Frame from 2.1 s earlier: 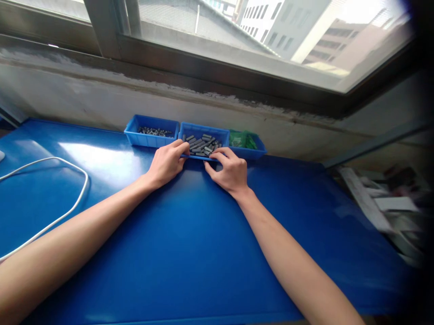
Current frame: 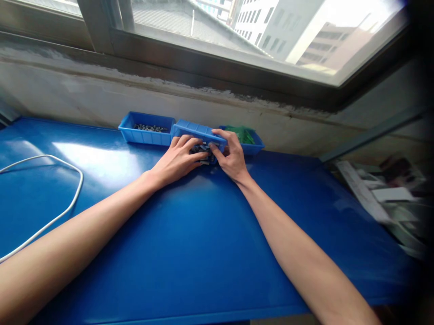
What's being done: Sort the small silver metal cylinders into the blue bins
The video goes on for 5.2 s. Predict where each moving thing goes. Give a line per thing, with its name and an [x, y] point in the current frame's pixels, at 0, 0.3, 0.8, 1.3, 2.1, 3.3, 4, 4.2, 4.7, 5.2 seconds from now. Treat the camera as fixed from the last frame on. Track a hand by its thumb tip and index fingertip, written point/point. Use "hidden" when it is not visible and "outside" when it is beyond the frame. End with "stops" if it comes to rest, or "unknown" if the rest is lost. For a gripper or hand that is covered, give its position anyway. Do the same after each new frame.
pile of silver metal cylinders: [205, 153] [206, 156] [204, 162] [204, 164] [204, 168] [203, 168] [202, 167] [193, 169] stops
left hand: [201, 162]/[208, 155] [201, 163]/[208, 154] [206, 169]/[209, 155] [205, 171]/[209, 152] [208, 173]/[208, 155] [204, 160]/[202, 151] [199, 159]/[197, 153] [169, 140]/[169, 148] [139, 127]/[148, 139] [137, 123]/[149, 141]
right hand: [211, 145]/[212, 132] [212, 145]/[212, 133] [211, 146]/[213, 136] [212, 147]/[213, 138] [220, 141]/[221, 131] [235, 148]/[230, 142] [229, 152]/[226, 143] [226, 150]/[222, 142] [162, 138]/[164, 133] [159, 133]/[159, 135]

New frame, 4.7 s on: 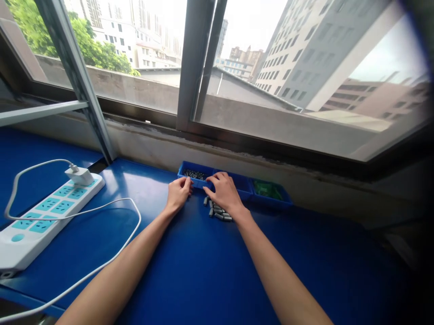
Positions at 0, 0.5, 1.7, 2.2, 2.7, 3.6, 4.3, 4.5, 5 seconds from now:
blue plastic bin: [197, 175] [194, 173] [211, 181] [228, 185] [230, 190] [231, 187] [233, 188] [234, 188] [237, 188]
pile of small dark metal parts: [195, 174] [193, 172] [211, 182] [225, 196] [239, 212] hidden hidden hidden [224, 209]
left hand: [191, 176]/[193, 185] [192, 175]/[194, 187] [224, 200]/[213, 183] [241, 209]/[230, 188] [236, 209]/[229, 190] [232, 206]/[227, 185] [232, 206]/[228, 180] [233, 207]/[227, 175] [237, 205]/[230, 172]
right hand: [205, 186]/[205, 181] [202, 181]/[201, 181] [252, 206]/[260, 197] [262, 202]/[246, 198] [257, 200]/[239, 197] [241, 201]/[231, 199] [237, 202]/[227, 201] [236, 203]/[229, 206] [233, 211]/[233, 202]

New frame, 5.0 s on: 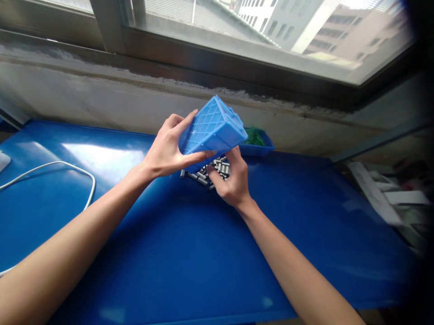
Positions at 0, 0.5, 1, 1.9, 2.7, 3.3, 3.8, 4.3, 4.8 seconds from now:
blue plastic bin: [212, 133] [143, 106] [160, 130] stops
blue plastic bin: [258, 142] [258, 142] [258, 142] [253, 140] [274, 158] [254, 133] [283, 136] [265, 146] [261, 145]
bunch of small green plastic bags: [254, 137] [254, 137] [254, 137] [249, 135] [272, 154] [205, 159] [197, 173] [181, 166] [181, 166]
right hand: [209, 164]/[208, 153] [168, 129]/[167, 128] [171, 141]/[169, 141] [255, 140]/[260, 135] [283, 174]/[301, 139] [243, 163]/[238, 111] [279, 146]/[280, 100] [271, 155]/[287, 131] [269, 156]/[276, 139]

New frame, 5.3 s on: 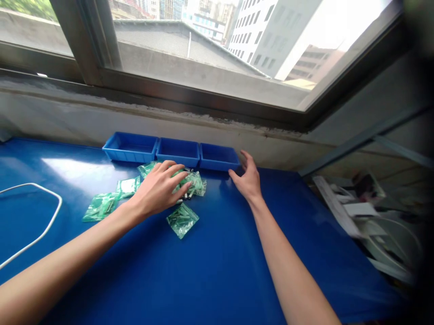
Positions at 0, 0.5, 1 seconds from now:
blue plastic bin: [220, 157] [218, 157] [210, 161]
left hand: [189, 184]/[188, 176] [148, 179]/[148, 162] [155, 164]/[160, 156]
right hand: [231, 170]/[238, 152] [227, 165]/[231, 156] [166, 215]/[162, 188]

